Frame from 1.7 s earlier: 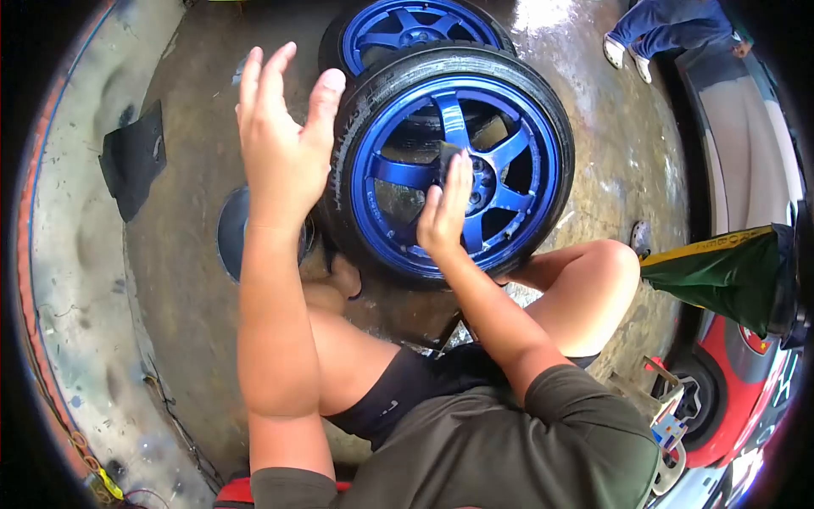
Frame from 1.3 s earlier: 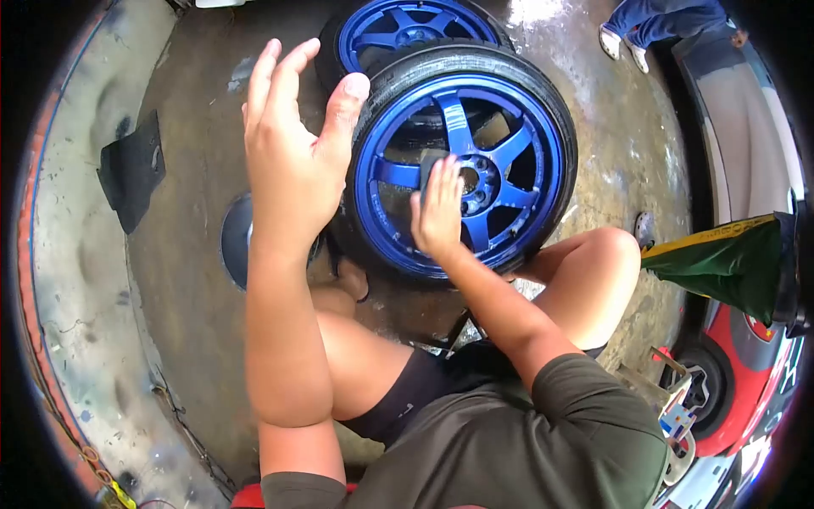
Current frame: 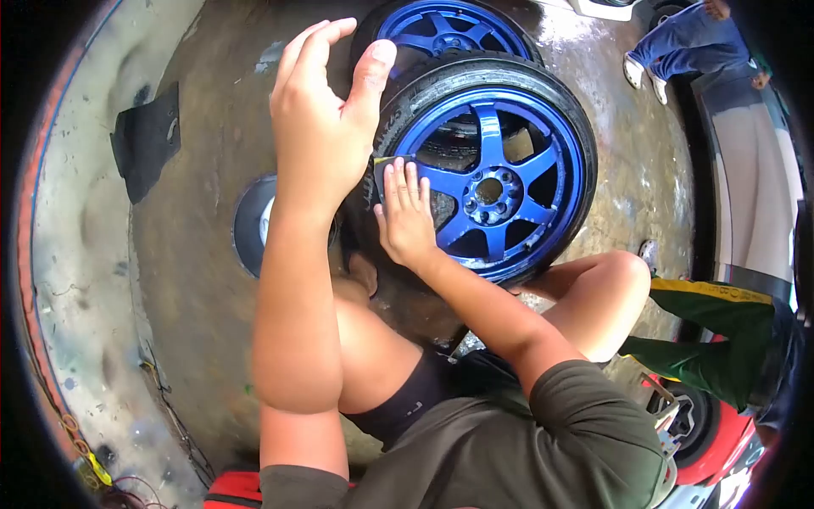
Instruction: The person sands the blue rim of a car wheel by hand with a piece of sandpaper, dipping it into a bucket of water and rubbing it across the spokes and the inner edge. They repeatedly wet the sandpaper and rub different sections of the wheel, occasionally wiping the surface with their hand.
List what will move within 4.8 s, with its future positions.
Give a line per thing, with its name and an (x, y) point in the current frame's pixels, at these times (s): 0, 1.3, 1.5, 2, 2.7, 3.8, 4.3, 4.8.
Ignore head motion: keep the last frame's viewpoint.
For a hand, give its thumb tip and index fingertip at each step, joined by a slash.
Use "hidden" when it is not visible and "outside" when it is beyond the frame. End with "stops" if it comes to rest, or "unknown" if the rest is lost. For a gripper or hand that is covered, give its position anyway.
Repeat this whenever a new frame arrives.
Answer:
dark sandpaper with yellow backing: (387, 172) (472, 88) (450, 106) (401, 163) (444, 179) (437, 131) (447, 124) (460, 158)
left hand: (389, 49)/(349, 29) (376, 50)/(343, 31) (364, 43)/(331, 30) (411, 35)/(372, 19) (422, 116)/(396, 88) (405, 124)/(393, 86) (405, 126)/(394, 87) (420, 117)/(395, 84)
right hand: (384, 194)/(401, 154) (440, 118)/(468, 86) (447, 143)/(443, 103) (427, 175)/(407, 133) (467, 181)/(454, 163) (423, 122)/(438, 122) (419, 123)/(435, 125) (444, 157)/(454, 153)

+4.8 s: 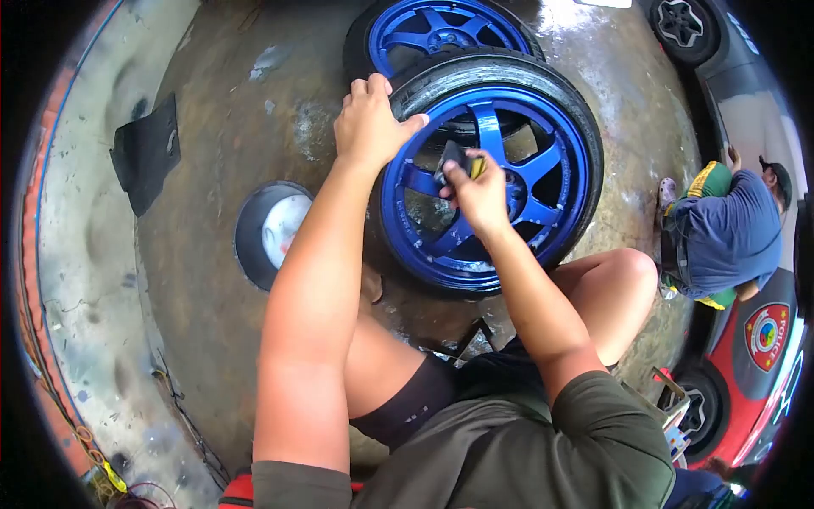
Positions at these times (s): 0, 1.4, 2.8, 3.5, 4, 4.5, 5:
dark sandpaper with yellow backing: (458, 162) (481, 106) (459, 171) (452, 125) (466, 114) (450, 118) (426, 144)
left hand: (414, 122)/(385, 89) outside/(431, 430) (433, 161)/(421, 161) (369, 95)/(354, 91) (356, 82)/(346, 87) (355, 83)/(343, 90) (360, 80)/(348, 85)
right hand: (441, 162)/(452, 156) (457, 108)/(469, 112) (456, 171)/(462, 157) (434, 124)/(459, 119) (480, 103)/(455, 91) (473, 104)/(452, 97) (444, 124)/(423, 120)

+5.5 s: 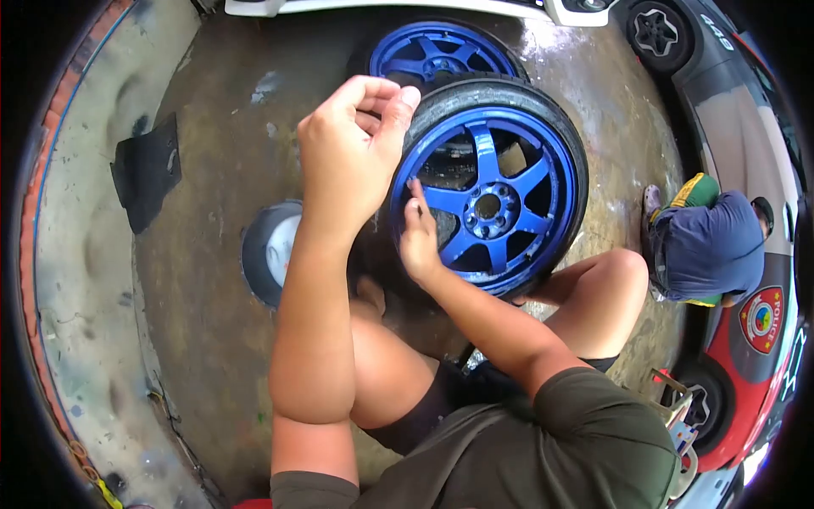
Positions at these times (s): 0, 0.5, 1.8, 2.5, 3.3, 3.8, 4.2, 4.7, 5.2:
dark sandpaper with yellow backing: (410, 193) (454, 145) (438, 140) hidden hidden (527, 220) (521, 274) (504, 298) (525, 267)
left hand: (412, 97)/(399, 99) (411, 95)/(397, 101) (414, 94)/(402, 98) (433, 97)/(419, 99) (446, 91)/(434, 95) (471, 210)/(446, 165) (439, 217)/(435, 182) (468, 220)/(469, 185) (508, 175)/(502, 180)
right hand: (420, 199)/(414, 189) (476, 133)/(459, 129) (454, 129)/(437, 120) (463, 131)/(439, 128) (463, 129)/(436, 123) (530, 213)/(520, 206) (521, 278)/(516, 252) (505, 304)/(492, 291) (515, 279)/(500, 254)

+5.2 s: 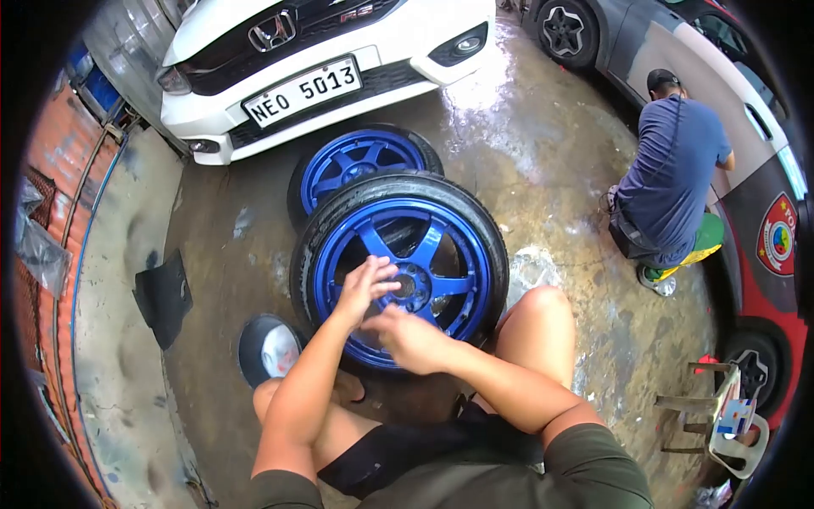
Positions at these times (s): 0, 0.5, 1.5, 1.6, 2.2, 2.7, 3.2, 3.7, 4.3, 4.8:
dark sandpaper with yellow backing: (390, 329) (389, 295) (388, 294) (388, 292) (396, 313) (347, 331) (316, 341) (294, 348) (337, 339) (348, 338)
left hand: (372, 259)/(388, 262) (367, 286)/(372, 277) (349, 274)/(354, 270) (349, 274)/(356, 271) (356, 295)/(363, 295) (319, 334)/(306, 319) (248, 335)/(238, 324) (266, 462)/(282, 462) (270, 411)/(274, 438) (332, 438)/(337, 422)
right hand: (388, 341)/(367, 324) (403, 297)/(395, 285) (415, 292)/(405, 283) (415, 291)/(408, 282) (406, 314)/(404, 307) (314, 370)/(297, 356) (290, 364)/(287, 353) (304, 345)/(295, 336) (342, 351)/(335, 331) (341, 336)/(351, 327)

